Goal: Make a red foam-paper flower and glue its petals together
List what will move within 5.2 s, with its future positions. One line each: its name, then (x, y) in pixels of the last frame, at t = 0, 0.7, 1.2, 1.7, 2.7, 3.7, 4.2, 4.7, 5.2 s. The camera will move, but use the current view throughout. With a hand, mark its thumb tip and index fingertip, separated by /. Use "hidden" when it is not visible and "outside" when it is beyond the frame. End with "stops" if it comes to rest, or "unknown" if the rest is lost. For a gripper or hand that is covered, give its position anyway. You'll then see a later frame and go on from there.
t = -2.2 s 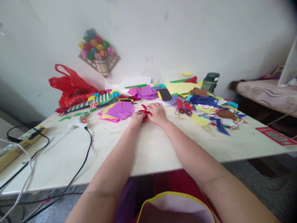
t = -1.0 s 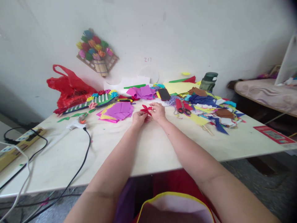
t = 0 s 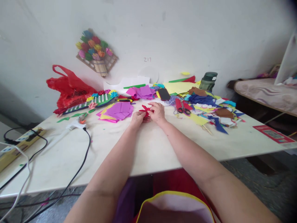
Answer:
right hand: (148, 110)/(149, 114) (149, 110)/(151, 113) (148, 111)/(150, 114) (148, 111)/(149, 114) (148, 111)/(151, 113) (149, 109)/(151, 110) (149, 110)/(149, 111) (148, 110)/(148, 109) (151, 105)/(151, 105)

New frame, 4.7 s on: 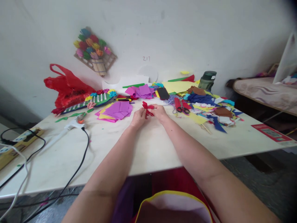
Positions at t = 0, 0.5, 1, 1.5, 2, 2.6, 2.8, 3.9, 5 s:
left hand: (147, 110)/(148, 114) (148, 109)/(147, 114) (148, 110)/(147, 113) (147, 113)/(143, 105) (149, 117)/(145, 106) (147, 113)/(141, 108) (147, 113)/(142, 108) (148, 116)/(144, 111) (146, 112)/(145, 111)
right hand: (147, 109)/(147, 108) (150, 104)/(150, 104) (152, 106)/(152, 102) (151, 109)/(152, 103) (151, 111)/(149, 105) (153, 103)/(155, 110) (151, 106)/(152, 110) (149, 112)/(148, 112) (148, 110)/(149, 112)

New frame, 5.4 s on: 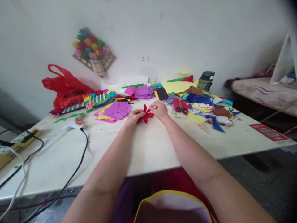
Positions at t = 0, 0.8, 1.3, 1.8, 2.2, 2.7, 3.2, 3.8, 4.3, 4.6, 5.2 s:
right hand: (149, 107)/(149, 108) (148, 109)/(147, 110) (148, 111)/(148, 111) (148, 111)/(149, 111) (148, 111)/(149, 111) (146, 112)/(148, 112) (148, 112)/(148, 112) (148, 114)/(148, 113) (147, 114)/(148, 114) (147, 114)/(147, 115) (146, 112)/(145, 112)

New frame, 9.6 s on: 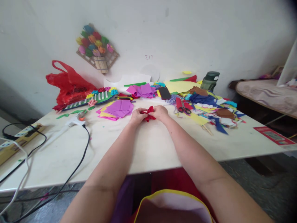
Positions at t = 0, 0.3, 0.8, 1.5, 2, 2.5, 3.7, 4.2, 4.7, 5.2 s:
right hand: (149, 113)/(151, 114) (150, 113)/(151, 114) (150, 112)/(150, 113) (150, 112)/(148, 111) (150, 113)/(147, 112) (149, 113)/(147, 113) (150, 113)/(148, 113) (150, 112)/(148, 112) (148, 112)/(146, 112) (156, 105)/(153, 102)

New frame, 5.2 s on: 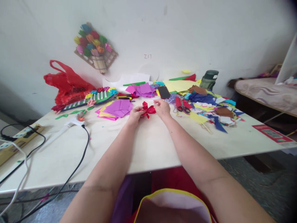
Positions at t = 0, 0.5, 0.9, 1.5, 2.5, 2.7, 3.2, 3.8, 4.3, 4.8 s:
right hand: (156, 105)/(153, 101) (151, 105)/(153, 103) (151, 109)/(152, 105) (151, 110)/(149, 109) (151, 111)/(149, 110) (151, 111)/(149, 110) (151, 111)/(148, 111) (149, 109)/(148, 109) (150, 110)/(148, 110) (149, 110)/(148, 111)

